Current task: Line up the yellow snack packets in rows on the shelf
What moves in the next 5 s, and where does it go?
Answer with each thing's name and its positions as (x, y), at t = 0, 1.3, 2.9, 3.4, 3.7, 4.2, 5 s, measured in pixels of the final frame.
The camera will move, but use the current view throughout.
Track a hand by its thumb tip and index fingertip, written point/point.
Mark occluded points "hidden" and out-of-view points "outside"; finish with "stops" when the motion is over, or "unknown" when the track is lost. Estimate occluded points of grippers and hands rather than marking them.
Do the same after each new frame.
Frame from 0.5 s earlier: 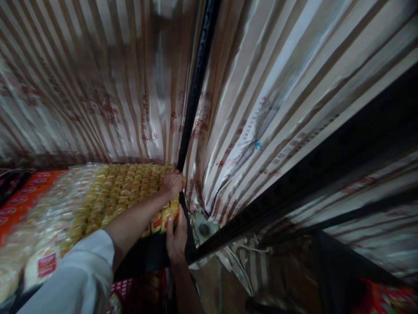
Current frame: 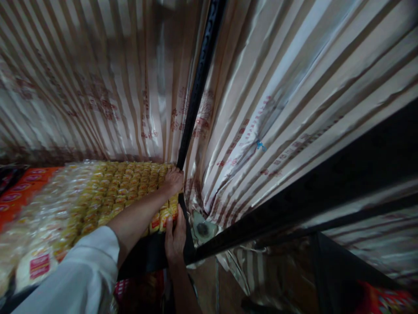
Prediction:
yellow snack packet: hidden hidden (103, 301) (129, 283) (138, 270) (173, 185) (182, 185)
left hand: (180, 178)/(182, 178) (148, 297)/(164, 292) unknown
right hand: (171, 219)/(179, 206) (178, 221)/(185, 208) (98, 301)/(95, 304) (121, 307)/(114, 295) (137, 288)/(132, 268) (175, 218)/(179, 206) (184, 211)/(185, 201)

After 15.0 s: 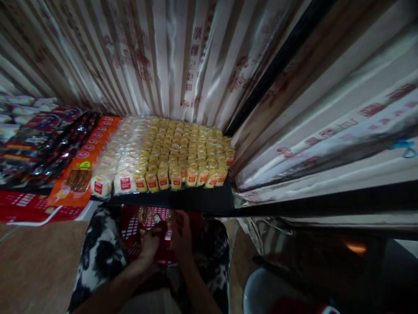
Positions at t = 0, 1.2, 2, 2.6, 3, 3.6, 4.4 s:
yellow snack packet: hidden hidden (176, 228) (189, 220) (208, 184) (234, 157) (230, 160)
right hand: (177, 220)/(176, 213) (159, 228)/(155, 231) (183, 225)/(179, 221) (201, 224)/(193, 219) (227, 194)/(229, 184) (217, 184)/(226, 175) (217, 184)/(226, 176)

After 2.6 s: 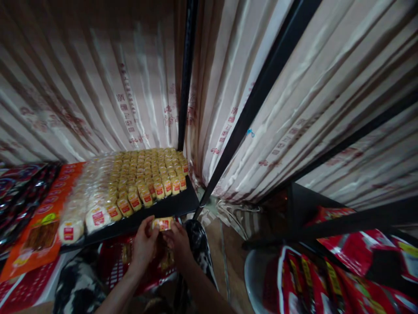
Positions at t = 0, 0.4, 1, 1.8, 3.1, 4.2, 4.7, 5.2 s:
yellow snack packet: (163, 224) (169, 188) (185, 164) (185, 168) stops
left hand: (157, 223)/(154, 217) (165, 186)/(160, 180) (183, 164)/(186, 158) (186, 168)/(191, 169) (181, 190)/(185, 185) unknown
right hand: (171, 221)/(167, 222) (187, 192)/(188, 184) (179, 188)/(185, 179) (178, 187)/(185, 179) (182, 189)/(186, 181) unknown

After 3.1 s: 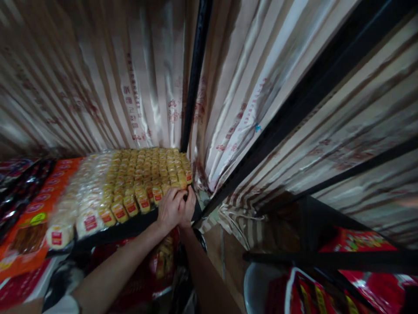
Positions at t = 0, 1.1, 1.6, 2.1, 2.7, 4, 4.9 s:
yellow snack packet: hidden hidden hidden (153, 241) (160, 236) (186, 174) (189, 180)

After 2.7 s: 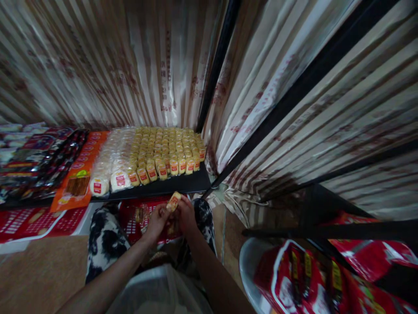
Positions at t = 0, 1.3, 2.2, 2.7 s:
yellow snack packet: (174, 202) (202, 153) (203, 159) (202, 158)
left hand: (172, 207)/(169, 207) (204, 150)/(204, 142) (205, 154)/(207, 151) (206, 154)/(209, 151)
right hand: (177, 200)/(176, 196) (194, 175)/(198, 163) (199, 173)/(202, 162) (199, 172)/(203, 161)

